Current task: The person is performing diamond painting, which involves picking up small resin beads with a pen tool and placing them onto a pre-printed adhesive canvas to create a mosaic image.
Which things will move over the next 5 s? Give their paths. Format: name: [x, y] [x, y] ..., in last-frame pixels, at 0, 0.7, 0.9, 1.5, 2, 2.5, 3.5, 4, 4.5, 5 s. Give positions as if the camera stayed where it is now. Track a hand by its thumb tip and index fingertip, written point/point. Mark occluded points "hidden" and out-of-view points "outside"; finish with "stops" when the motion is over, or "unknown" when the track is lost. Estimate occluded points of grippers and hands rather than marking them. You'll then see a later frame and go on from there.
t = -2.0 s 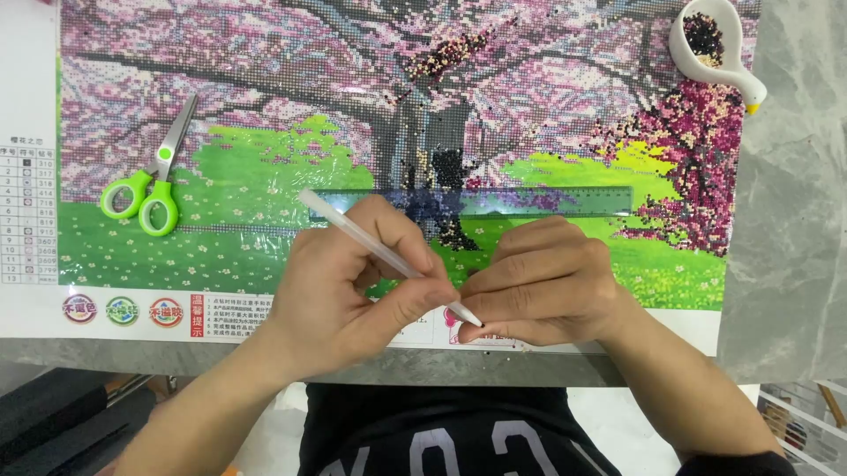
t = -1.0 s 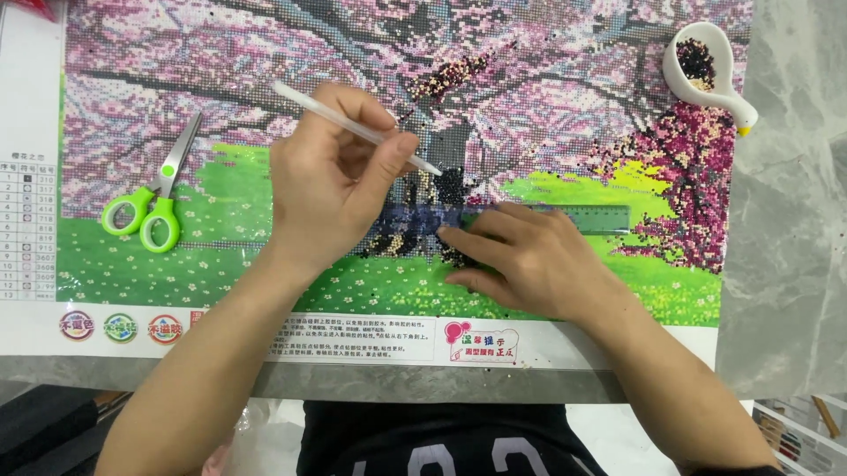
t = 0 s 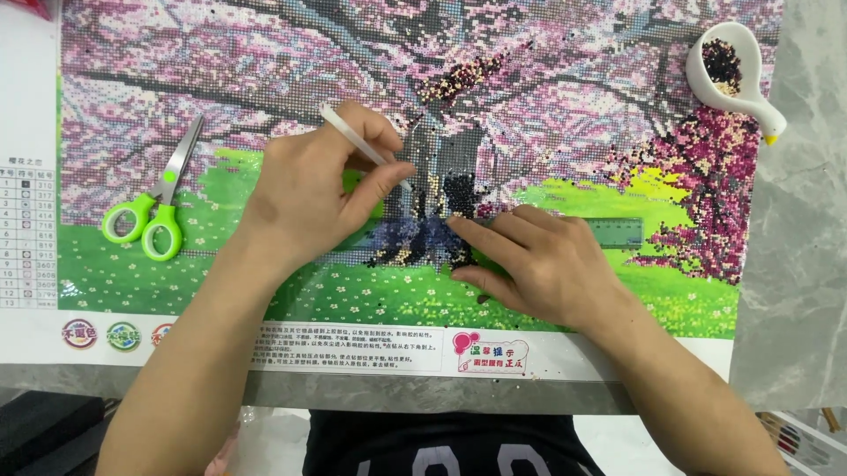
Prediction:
white translucent diamond painting pen: [367, 148] [379, 160] [374, 159] [382, 165] [376, 161] [370, 155] [378, 157] [380, 159] [374, 153] [374, 153]
left hand: [407, 170]/[390, 148] [414, 182]/[398, 161] [414, 178]/[397, 159] [419, 184]/[403, 163] [418, 176]/[404, 160] stops
right hand: [451, 273]/[454, 227] [434, 259]/[444, 216] [434, 257]/[446, 216] [435, 258]/[445, 213] [431, 254]/[444, 203] [423, 261]/[430, 195] [424, 260]/[436, 195] stops

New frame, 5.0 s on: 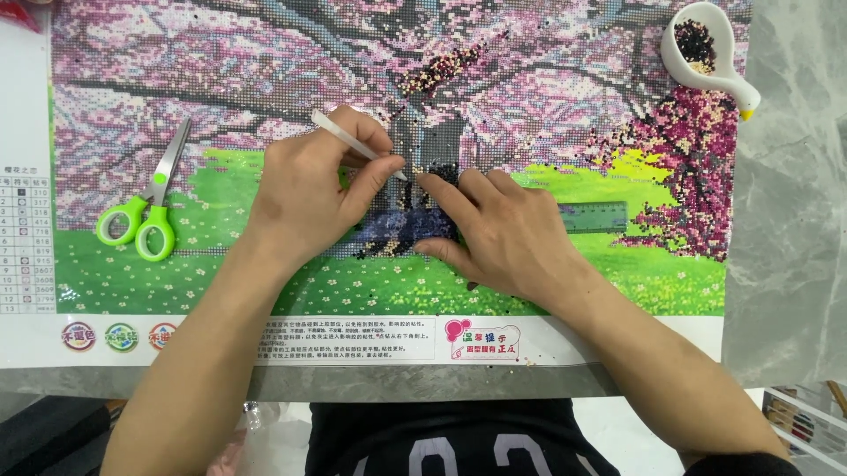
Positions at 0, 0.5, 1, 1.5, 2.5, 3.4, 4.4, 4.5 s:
white translucent diamond painting pen: [359, 145] [342, 136] [344, 136] [300, 113] [352, 123] [352, 123] [333, 139] [318, 130]
transparent blue ruler: [466, 221] [466, 221] [466, 221] [466, 221] [438, 178] [446, 186] [443, 207] [443, 207]
left hand: [397, 160]/[383, 151] [386, 140]/[369, 139] [388, 141]/[375, 139] [320, 124]/[274, 63] [378, 196]/[390, 197] [366, 198]/[381, 207] [336, 144]/[351, 132] [318, 147]/[344, 120]
right hand: [413, 247]/[424, 178] [409, 251]/[412, 181] [409, 249]/[413, 183] [408, 308]/[440, 227] [418, 269]/[452, 178] [427, 271]/[456, 180] [405, 248]/[408, 145] [402, 248]/[406, 145]

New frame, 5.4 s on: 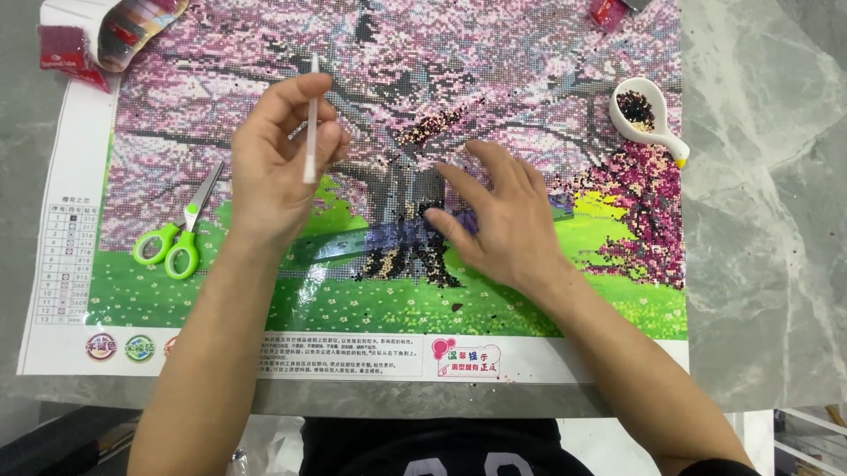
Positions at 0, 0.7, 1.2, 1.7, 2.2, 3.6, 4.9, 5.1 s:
white translucent diamond painting pen: [312, 119] [355, 144] [327, 195] [345, 173] [338, 200] [327, 128] [379, 114] [398, 118]
left hand: [341, 125]/[332, 86] [371, 143]/[397, 138] [365, 207]/[386, 198] [382, 182]/[407, 177] [369, 222]/[394, 222] [342, 129]/[350, 135] [396, 118]/[425, 120] [415, 124]/[442, 128]
right hand: [431, 212]/[441, 163] [444, 180]/[443, 176] [444, 209]/[452, 206] [429, 221]/[437, 213] [435, 278]/[445, 261] [465, 187]/[449, 171] [457, 178]/[468, 169] [460, 175]/[469, 166]

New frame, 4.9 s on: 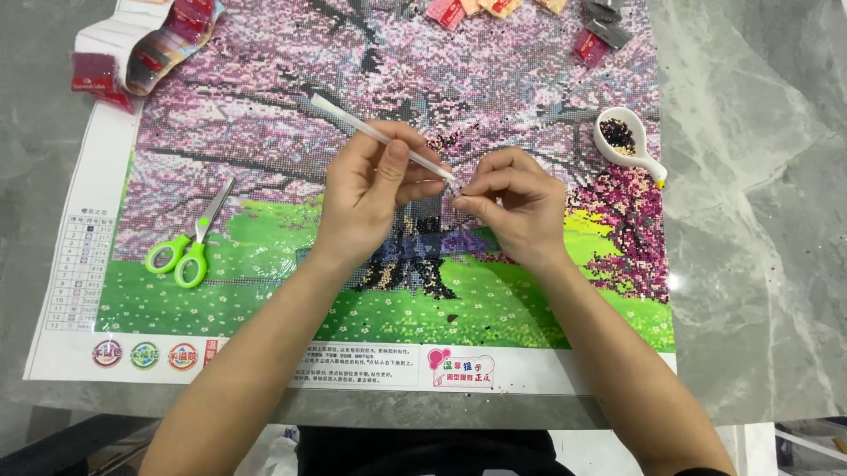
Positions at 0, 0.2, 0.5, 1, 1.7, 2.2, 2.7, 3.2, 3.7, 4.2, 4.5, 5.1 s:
white translucent diamond painting pen: [383, 138] [400, 141] [365, 142] [386, 160] [381, 164] [384, 173] [387, 176] [393, 171] [395, 167] [390, 163] stops
left hand: [398, 140]/[424, 143] [415, 146]/[439, 150] [383, 143]/[404, 144] [405, 161]/[426, 163] [400, 168]/[424, 171] [402, 182]/[428, 185] [405, 182]/[425, 187] [411, 181]/[431, 185] [408, 176]/[428, 181] [405, 173]/[424, 177] [408, 174]/[428, 178] [405, 168]/[427, 175]
right hand: [452, 197]/[463, 188] [455, 194]/[464, 185] [442, 190]/[445, 180] [445, 185]/[449, 177] [453, 198]/[461, 194] [452, 208]/[465, 203] [449, 212]/[462, 207] [445, 220]/[458, 214] [445, 227]/[460, 221] stops

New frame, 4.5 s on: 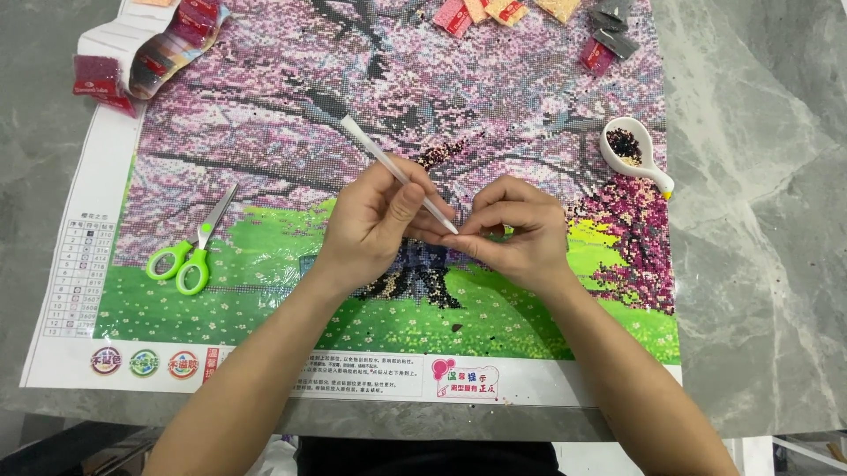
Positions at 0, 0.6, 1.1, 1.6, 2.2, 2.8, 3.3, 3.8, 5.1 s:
white translucent diamond painting pen: [400, 176] [399, 171] [404, 174] [404, 173] [402, 172] [402, 172] [390, 189] [379, 208] [426, 207]
transparent blue ruler: [431, 254] [431, 254] [431, 254] [431, 254] [431, 254] [431, 254] [438, 252] [430, 280] [426, 284]
left hand: [416, 187]/[435, 190] [412, 180]/[433, 186] [420, 182]/[435, 188] [418, 178]/[435, 186] [417, 175]/[429, 186] [412, 172]/[429, 183] [411, 199]/[430, 207] [411, 222]/[431, 222] [444, 218]/[428, 224]
right hand: [447, 236]/[462, 232] [445, 238]/[462, 232] [447, 237]/[461, 231] [449, 238]/[464, 232] [448, 236]/[464, 233] [448, 236]/[464, 231] [470, 255]/[470, 247] [450, 286]/[461, 272] [435, 267]/[446, 239]

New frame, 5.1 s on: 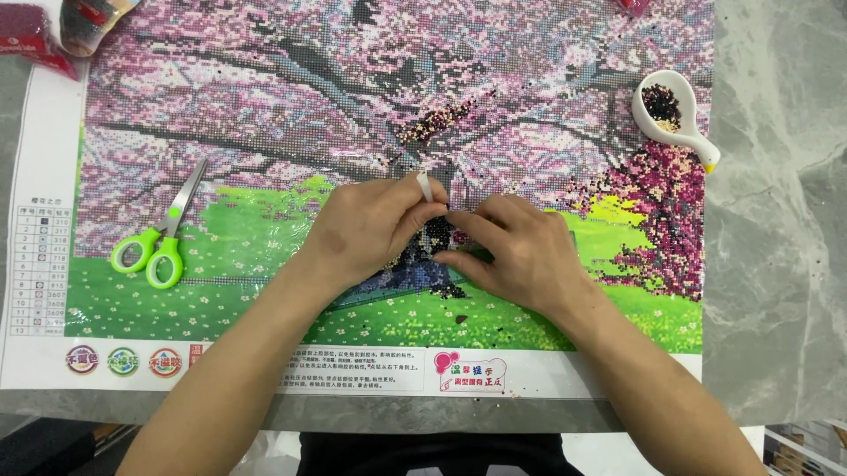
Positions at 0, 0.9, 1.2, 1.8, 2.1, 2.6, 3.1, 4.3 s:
white translucent diamond painting pen: [426, 189] [399, 164] [385, 156] [387, 158] [386, 157] [389, 159] [391, 158] [360, 151]
left hand: [448, 203]/[429, 208] [421, 181]/[423, 179] [411, 167]/[415, 168] [412, 168]/[416, 171] [412, 167]/[416, 170] [413, 168]/[417, 172] [417, 173]/[417, 174] [379, 156]/[401, 161]
right hand: [438, 254]/[450, 222] [427, 265]/[441, 224] [430, 265]/[441, 216] [432, 261]/[444, 214] [428, 260]/[448, 209] [425, 263]/[442, 207] [425, 249]/[445, 200] [423, 253]/[438, 212]

